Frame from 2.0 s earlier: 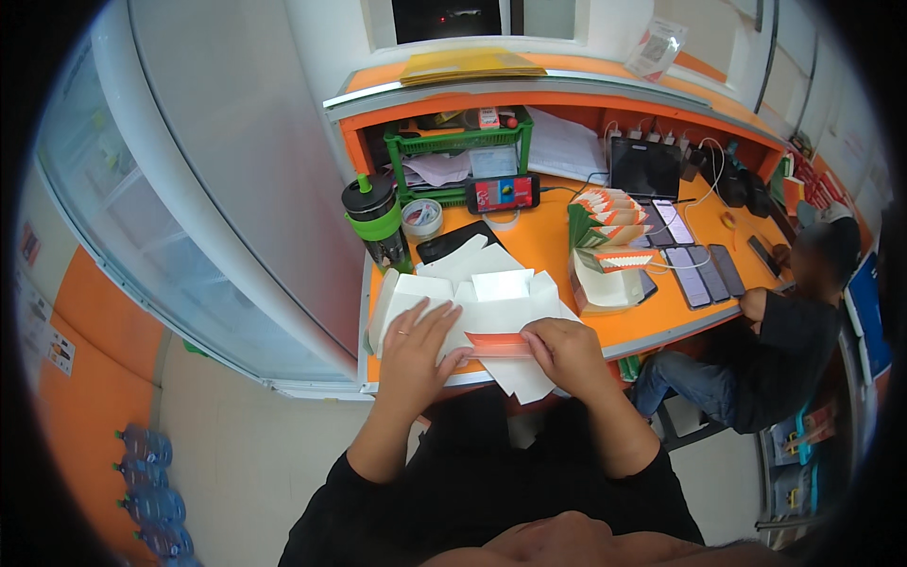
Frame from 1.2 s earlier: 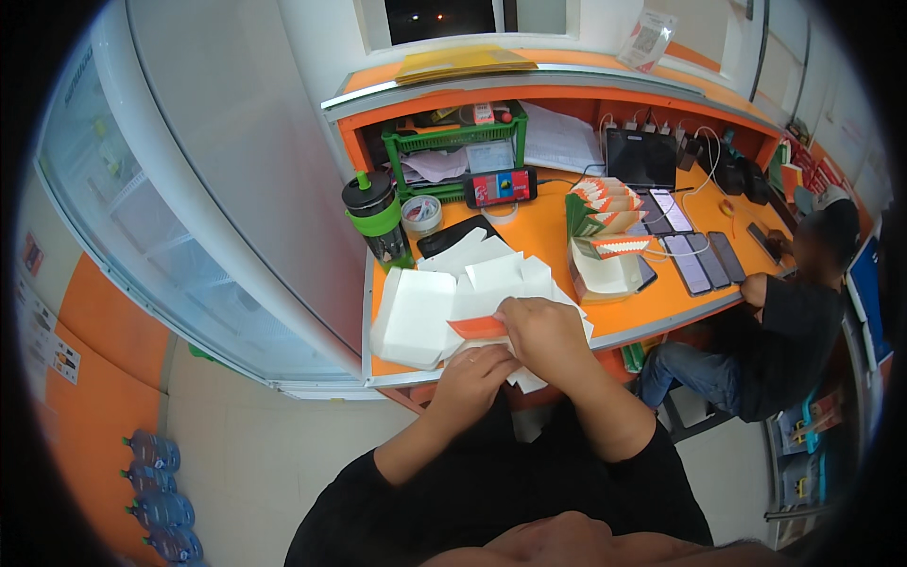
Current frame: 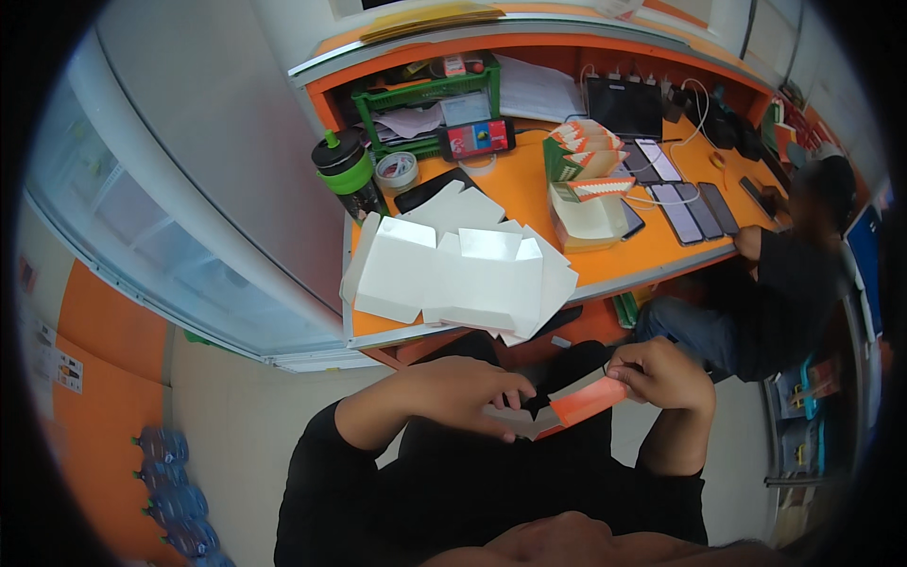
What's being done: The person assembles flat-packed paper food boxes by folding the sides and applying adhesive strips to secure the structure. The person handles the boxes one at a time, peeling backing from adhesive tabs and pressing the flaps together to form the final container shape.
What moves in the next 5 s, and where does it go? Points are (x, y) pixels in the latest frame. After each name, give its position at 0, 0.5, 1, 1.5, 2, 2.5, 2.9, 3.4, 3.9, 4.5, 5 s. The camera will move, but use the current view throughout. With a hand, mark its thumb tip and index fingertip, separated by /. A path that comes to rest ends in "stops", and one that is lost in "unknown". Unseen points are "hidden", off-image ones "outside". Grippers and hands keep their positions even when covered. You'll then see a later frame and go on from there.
printed paper food box: (556, 411) (591, 377) (603, 374) (598, 378) (578, 393) (611, 368) (614, 380) (630, 350) (612, 366) (605, 371) (602, 377)
left hand: (511, 424)/(525, 396) (540, 368)/(543, 363) (546, 371)/(549, 372) (576, 369)/(569, 366) (585, 386)/(581, 376) (628, 336)/(628, 341) (640, 350)/(647, 339) (628, 354)/(636, 337) (628, 354)/(634, 337) (621, 360)/(625, 330) (618, 357)/(622, 330)
right hand: (616, 371)/(620, 377) (655, 330)/(651, 304) (664, 332)/(661, 320) (635, 339)/(638, 318) (603, 367)/(587, 365) (627, 351)/(656, 324) (638, 361)/(661, 338) (632, 362)/(654, 347) (629, 361)/(649, 349) (623, 362)/(639, 349) (624, 363)/(635, 346)

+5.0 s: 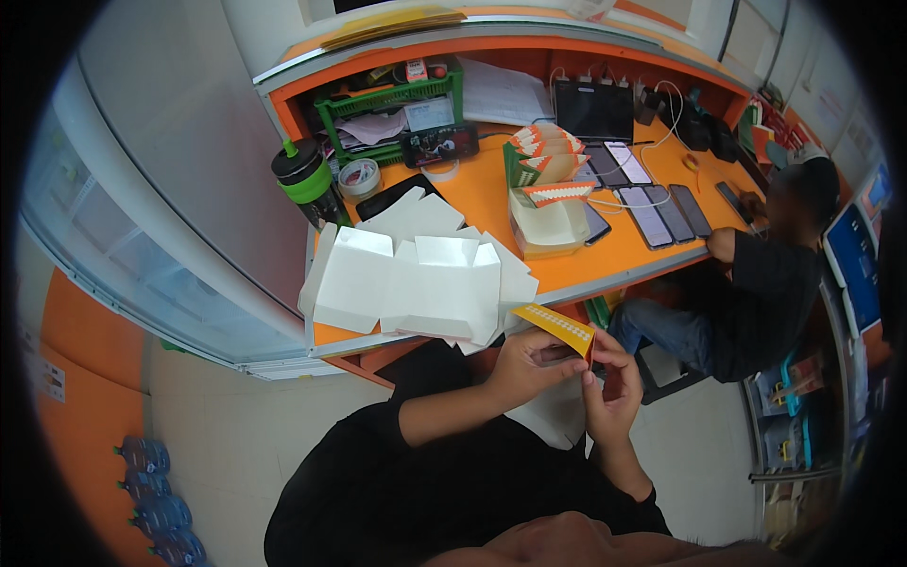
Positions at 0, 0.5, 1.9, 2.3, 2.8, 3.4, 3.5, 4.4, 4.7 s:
printed paper food box: (561, 386) (566, 374) (568, 373) (572, 379) (588, 345) (591, 337) (586, 338) (580, 352) (579, 353)
left hand: (578, 366)/(583, 338) (572, 359)/(578, 349) (572, 362)/(582, 343) (587, 367)/(598, 346) (596, 406)/(610, 368) (594, 384)/(602, 372) (596, 378)/(606, 360) (603, 387)/(610, 363) (601, 375)/(609, 359)
right hand: (584, 372)/(595, 354) (593, 365)/(593, 351) (571, 376)/(585, 368) (578, 375)/(612, 359) (617, 364)/(644, 360) (636, 365)/(646, 360) (625, 370)/(635, 366) (607, 378)/(624, 372) (611, 373)/(617, 369)

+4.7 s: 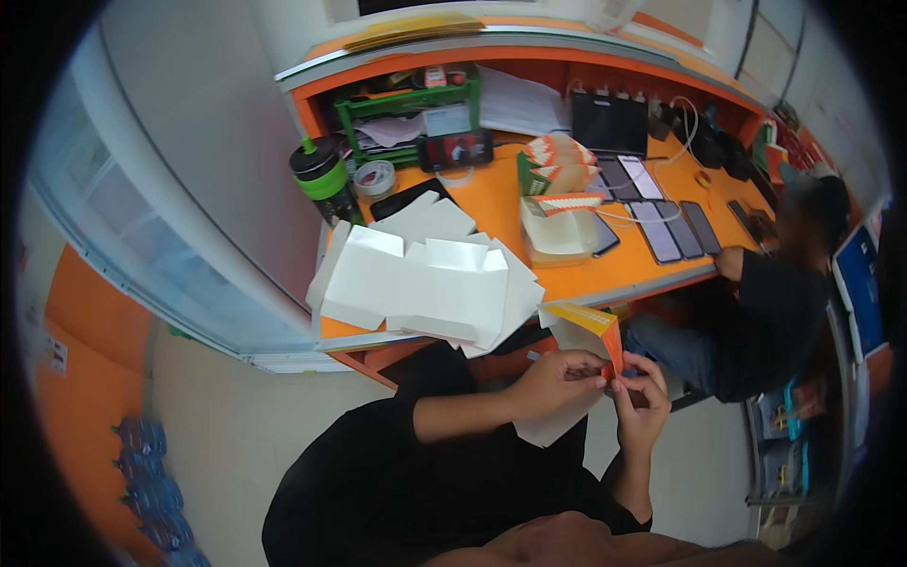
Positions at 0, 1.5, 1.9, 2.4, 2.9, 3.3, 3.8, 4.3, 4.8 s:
printed paper food box: (578, 361) (591, 361) (601, 393) (626, 390) (584, 351) (581, 346) (571, 347) (569, 350) (546, 388)
left hand: (599, 384)/(608, 369) (601, 390)/(609, 376) (579, 437)/(584, 436) (585, 419)/(593, 415) (596, 349)/(605, 338) (595, 359)/(599, 344) (604, 377)/(600, 358) (601, 373)/(604, 357) (560, 372)/(580, 365)
right hand: (609, 382)/(616, 379) (591, 389)/(619, 378) (661, 379)/(659, 377) (672, 408)/(667, 398) (628, 401)/(623, 370) (640, 397)/(634, 370) (615, 402)/(624, 375) (615, 403)/(629, 381) (611, 404)/(626, 383)

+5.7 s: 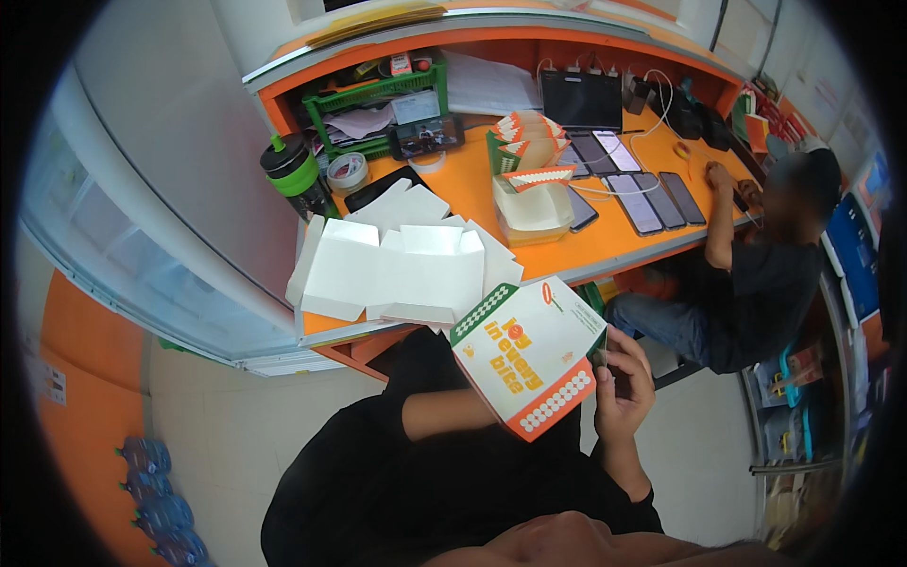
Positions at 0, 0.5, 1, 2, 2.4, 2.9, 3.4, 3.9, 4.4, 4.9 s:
printed paper food box: (530, 354) (517, 341) (522, 349) (563, 354) (550, 349) (530, 349) (539, 344) stops
left hand: (525, 332)/(556, 328) (519, 332)/(547, 324) (530, 331)/(557, 327) (552, 344)/(576, 331) (563, 344)/(584, 325) (552, 349)/(572, 329) stops

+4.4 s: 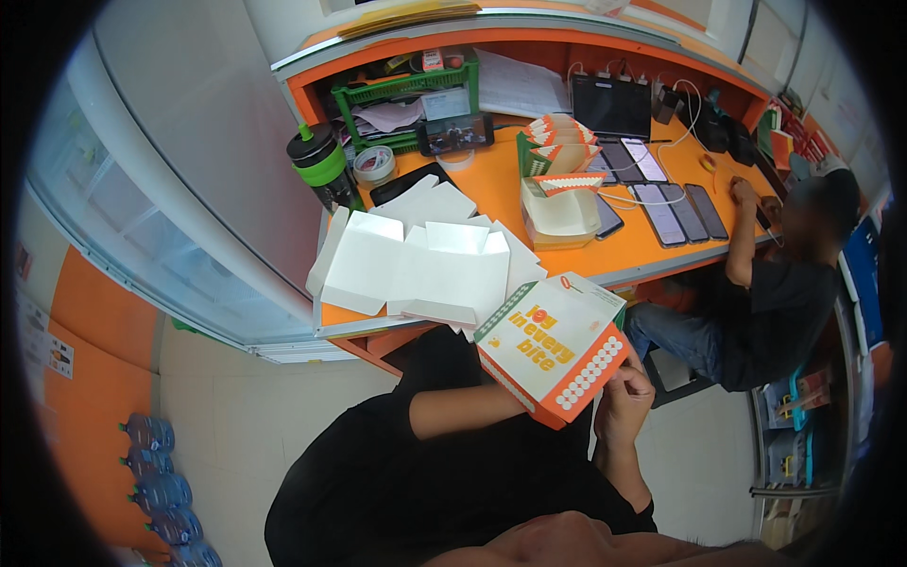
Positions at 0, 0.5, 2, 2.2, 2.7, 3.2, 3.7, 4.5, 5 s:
printed paper food box: (553, 347) (560, 349) (580, 400) (568, 409) (589, 388) (585, 374) (569, 377) (560, 378) (563, 382)
right hand: (613, 368)/(604, 373) (601, 377)/(616, 375) (609, 384)/(606, 375) (600, 390)/(600, 386) (620, 363)/(632, 362) (601, 375)/(621, 360) (598, 376)/(616, 362) (591, 377)/(607, 362) (602, 375)/(610, 362)

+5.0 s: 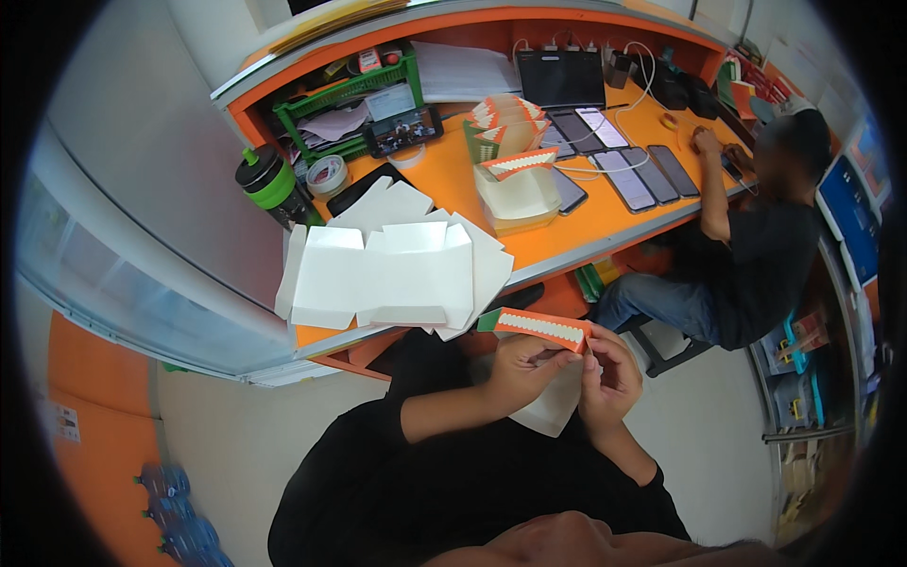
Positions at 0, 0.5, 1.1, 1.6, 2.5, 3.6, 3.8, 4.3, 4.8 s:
printed paper food box: (546, 369) (541, 371) (537, 368) (535, 352) (541, 331) (536, 353) (537, 356) (537, 359) (544, 352)
left hand: (569, 357)/(575, 343) (571, 360)/(576, 343) (572, 359)/(575, 340) (561, 349)/(566, 336) (556, 329)/(561, 321) (556, 342)/(561, 329) (557, 342)/(561, 330) (558, 344)/(561, 331) (561, 344)/(564, 324)
right hand: (585, 355)/(591, 341) (590, 352)/(596, 340) (587, 350)/(591, 339) (587, 349)/(582, 339) (577, 342)/(575, 326) (573, 344)/(571, 336) (574, 344)/(573, 338) (580, 349)/(583, 345) (570, 354)/(578, 347)

